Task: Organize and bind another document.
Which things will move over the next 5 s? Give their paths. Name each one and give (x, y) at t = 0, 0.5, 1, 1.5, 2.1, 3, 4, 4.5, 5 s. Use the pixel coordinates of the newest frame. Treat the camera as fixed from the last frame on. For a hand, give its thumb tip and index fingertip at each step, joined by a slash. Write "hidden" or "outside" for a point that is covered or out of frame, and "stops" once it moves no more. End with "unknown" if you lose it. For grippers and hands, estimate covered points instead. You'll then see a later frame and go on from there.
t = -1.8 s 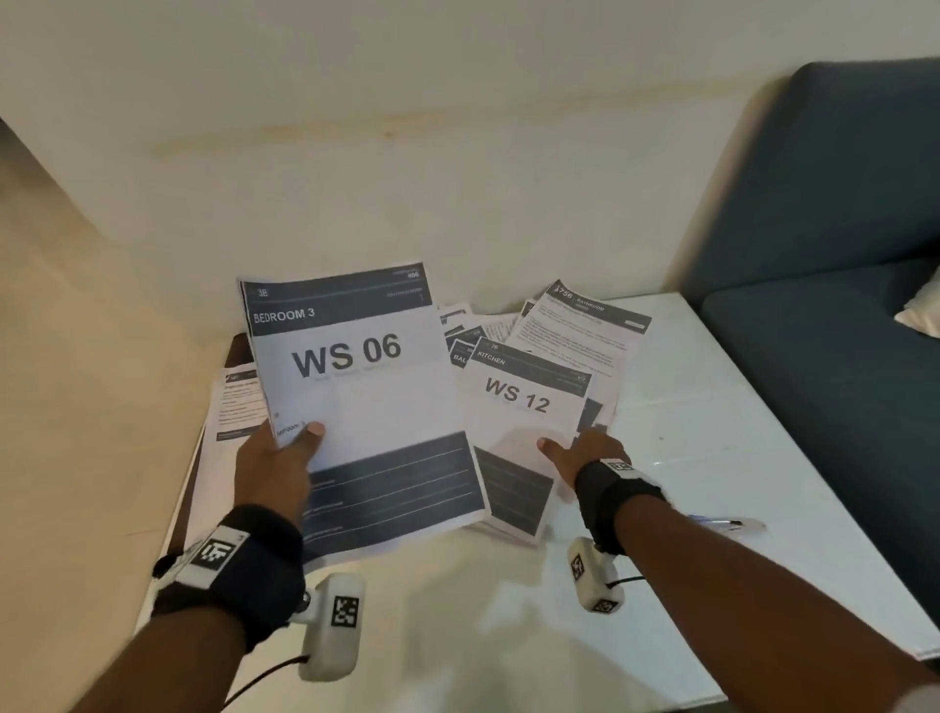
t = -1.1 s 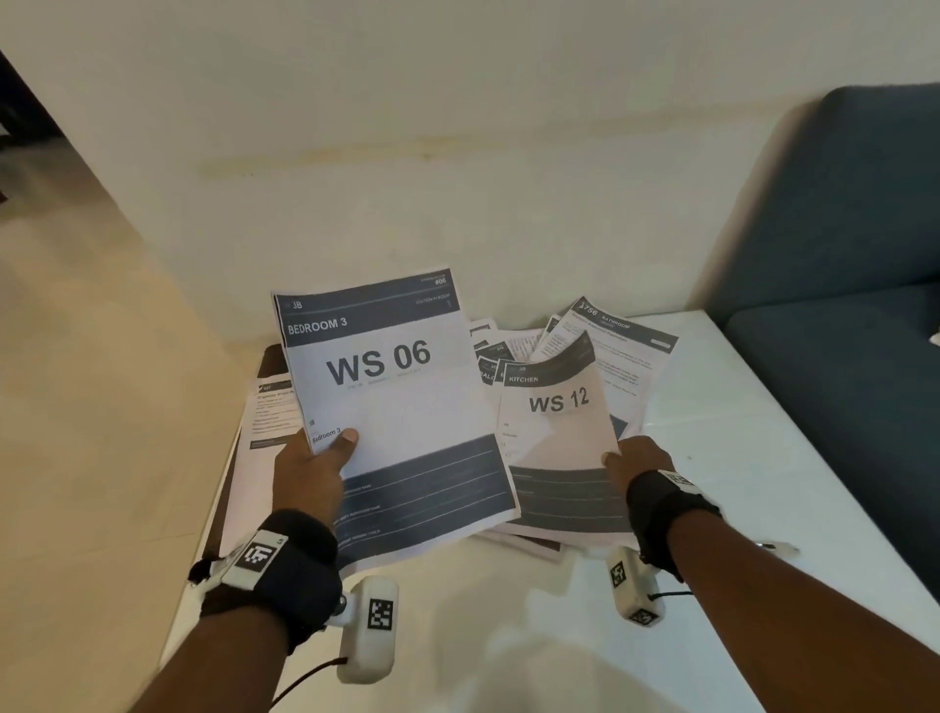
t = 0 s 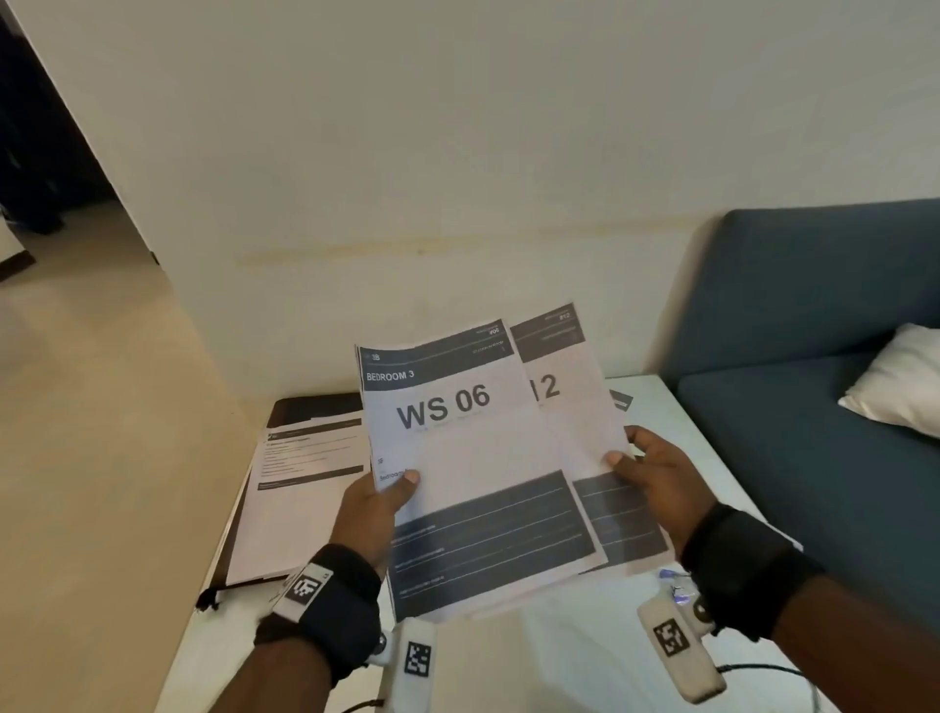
paper stack with WS 06 cover: (470, 463) (492, 464) (524, 505) (516, 527) (529, 533) (475, 473) (362, 440) (420, 458) (485, 471)
WS 13 sheet: hidden (513, 465) (513, 465) (513, 465) (513, 465) hidden (497, 487) (542, 434) (576, 453)
left hand: (412, 474)/(417, 465) (432, 466)/(429, 446) (468, 507)/(470, 482) (475, 517)/(471, 490) (471, 540)/(481, 541) (443, 486)/(440, 476) (341, 467)/(332, 465) (378, 477)/(377, 471) (425, 469)/(433, 467)
right hand: (610, 450)/(597, 439) (548, 497)/(550, 472) (568, 498)/(566, 471) (556, 527)/(552, 496) (563, 541)/(563, 526) (545, 483)/(533, 489) (531, 514)/(554, 509) (590, 448)/(592, 436) (589, 465)/(573, 454)

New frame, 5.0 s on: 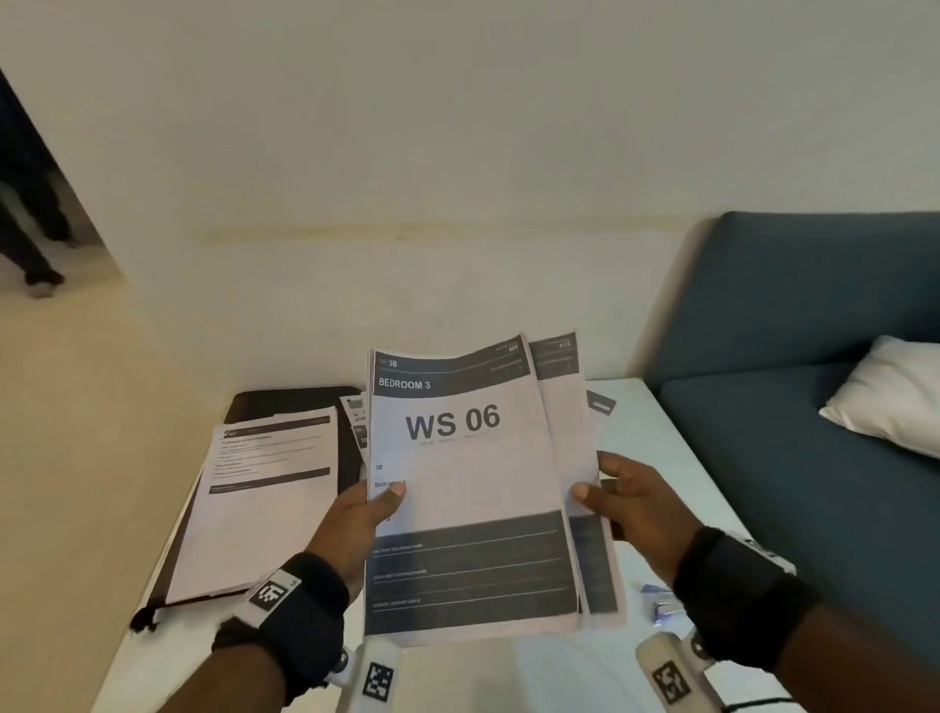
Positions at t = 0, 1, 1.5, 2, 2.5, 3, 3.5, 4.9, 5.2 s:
paper stack with WS 06 cover: (464, 482) (508, 553) (506, 542) (496, 549) (464, 491) (358, 455) (304, 439) (469, 490) (482, 484)
WS 14 sheet: hidden (481, 460) (481, 460) (481, 460) (481, 460) (481, 460) (452, 494) (630, 505) hidden
left hand: (396, 479)/(406, 476) (481, 554)/(463, 514) (470, 563)/(464, 532) (460, 545)/(455, 532) (419, 512)/(416, 497) (319, 476)/(310, 475) (280, 467)/(260, 466) (400, 493)/(405, 488) (408, 488)/(406, 463)
right hand: (579, 480)/(562, 466) (552, 549)/(545, 522) (550, 556)/(540, 530) (524, 586)/(524, 575) (519, 509)/(511, 512) (513, 499)/(520, 518) (489, 521)/(514, 513) (589, 462)/(558, 469) (544, 507)/(546, 484)

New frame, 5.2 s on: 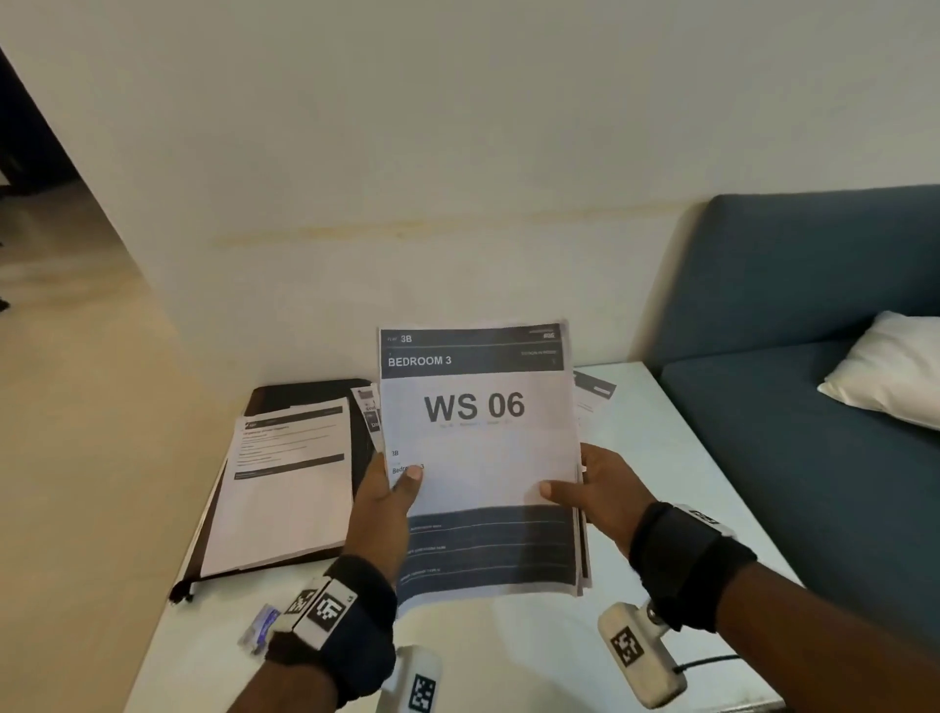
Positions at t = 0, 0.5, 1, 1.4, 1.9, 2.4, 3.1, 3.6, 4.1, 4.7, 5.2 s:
paper stack with WS 06 cover: (480, 459) (481, 496) (485, 512) (484, 529) (476, 495) (459, 481) (314, 453) (320, 454) (419, 445) (483, 478) (495, 509)
WS 15 sheet: hidden (486, 422) (486, 422) (486, 422) hidden hidden (464, 470) (479, 462) (517, 398) hidden hidden
left hand: (413, 463)/(410, 442) (432, 513)/(433, 484) (444, 512)/(438, 493) (438, 537)/(434, 524) (434, 499)/(434, 508) (421, 484)/(421, 475) (287, 468)/(267, 472) (292, 462)/(272, 471) (375, 457)/(373, 447) (425, 455)/(425, 446) (460, 522)/(454, 504)
right hand: (538, 478)/(540, 457) (538, 532)/(536, 505) (528, 512)/(528, 498) (530, 535)/(523, 522) (528, 502)/(523, 506) (522, 456)/(514, 447) (486, 491)/(519, 491) (539, 476)/(542, 471) (568, 420)/(559, 410) (522, 459)/(523, 436) (524, 519)/(521, 495)

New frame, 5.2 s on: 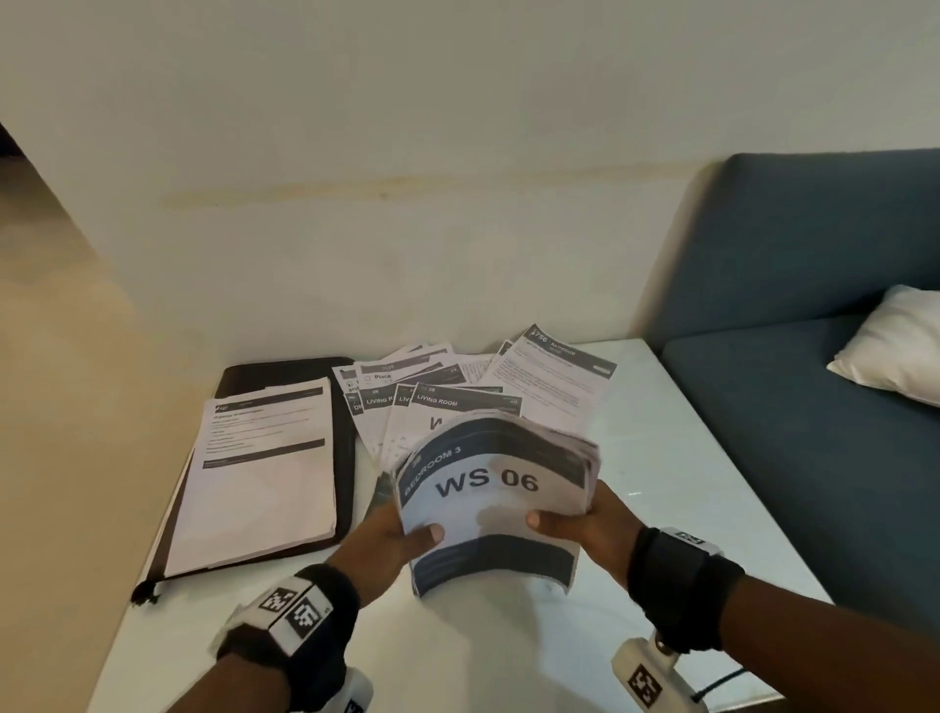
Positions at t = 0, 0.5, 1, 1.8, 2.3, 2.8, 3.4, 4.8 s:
paper stack with WS 06 cover: (492, 504) (498, 520) (494, 521) (447, 455) (249, 402) (222, 408) (293, 409) (479, 462)
WS 16 sheet: (452, 412) (452, 412) (452, 412) (452, 412) (452, 412) (406, 461) (474, 437) (467, 297)
left hand: (453, 523)/(445, 497) (457, 557)/(447, 502) (451, 538)/(443, 510) (397, 478)/(397, 468) (246, 450)/(233, 439) (217, 452)/(194, 448) (270, 446)/(262, 439) (416, 475)/(419, 451)
right hand: (524, 516)/(520, 487) (536, 527)/(535, 488) (531, 548)/(532, 529) (516, 444)/(505, 455) (501, 471)/(518, 486) (493, 490)/(503, 481) (556, 441)/(557, 441) (530, 470)/(526, 454)

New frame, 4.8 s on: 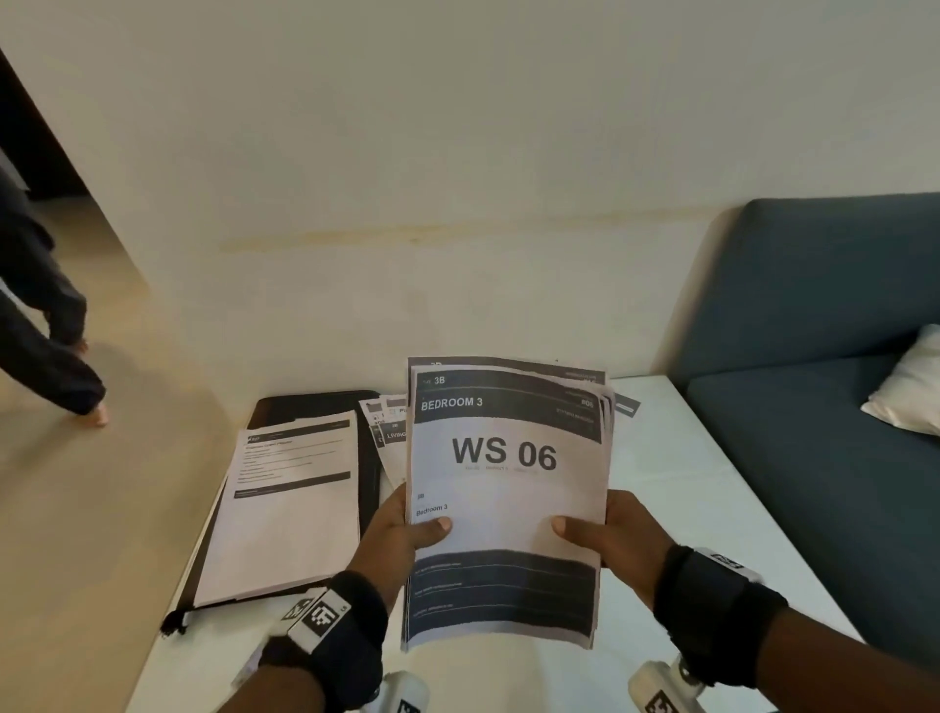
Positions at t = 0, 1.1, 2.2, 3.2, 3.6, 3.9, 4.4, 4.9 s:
paper stack with WS 06 cover: (504, 503) (514, 548) (514, 511) (448, 498) (417, 497) (311, 464) (249, 457) (208, 444)
WS 17 sheet: hidden (460, 475) (460, 475) (460, 475) (460, 475) (460, 475) (434, 488) (579, 439)
left hand: (441, 515)/(445, 491) (473, 556)/(465, 524) (447, 510)/(455, 505) (406, 509)/(405, 491) (373, 514)/(371, 499) (285, 497)/(276, 481) (237, 484)/(215, 483) (207, 478)/(180, 473)
right hand: (555, 513)/(551, 496) (557, 557)/(550, 532) (563, 529)/(557, 530) (530, 526)/(523, 531) (510, 482)/(499, 518) (518, 484)/(540, 489) (507, 517)/(521, 511) (654, 434)/(658, 427)

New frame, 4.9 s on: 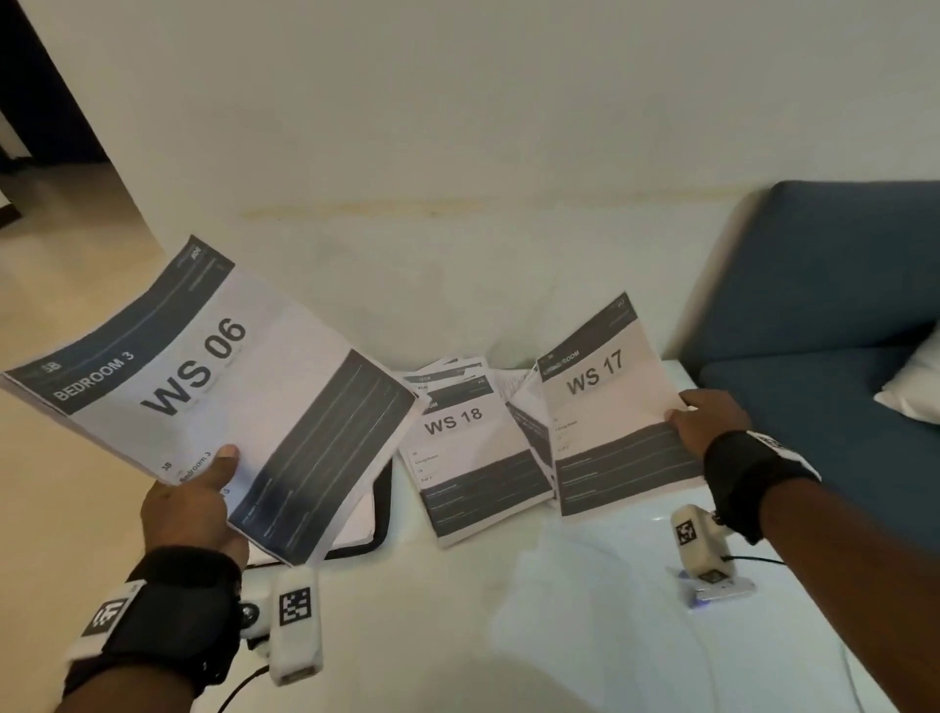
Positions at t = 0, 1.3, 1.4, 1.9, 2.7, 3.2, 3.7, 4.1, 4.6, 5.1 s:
paper stack with WS 06 cover: (235, 412) (513, 493) (512, 491) (501, 540) (447, 502) (362, 496) (291, 458) (262, 458) (259, 455) (267, 441)
WS 18 sheet: (467, 456) (467, 456) (467, 456) (467, 456) (467, 456) (467, 456) (461, 450) (462, 450) (466, 454) (500, 583)
left hand: (234, 444)/(207, 438) (443, 480)/(449, 464) (444, 483)/(445, 462) (467, 553)/(454, 520) (406, 518)/(401, 506) (329, 508)/(325, 501) (267, 478)/(257, 472) (250, 478)/(236, 471) (250, 474)/(231, 474) (261, 463)/(242, 457)
right hand: (669, 416)/(673, 410) (568, 480)/(562, 457) (569, 478)/(563, 462) (543, 548)/(541, 509) (495, 467)/(492, 470) (494, 450)/(506, 472) (515, 482)/(546, 466) (514, 480)/(547, 462) (532, 483)/(549, 472) (572, 585)/(606, 572)

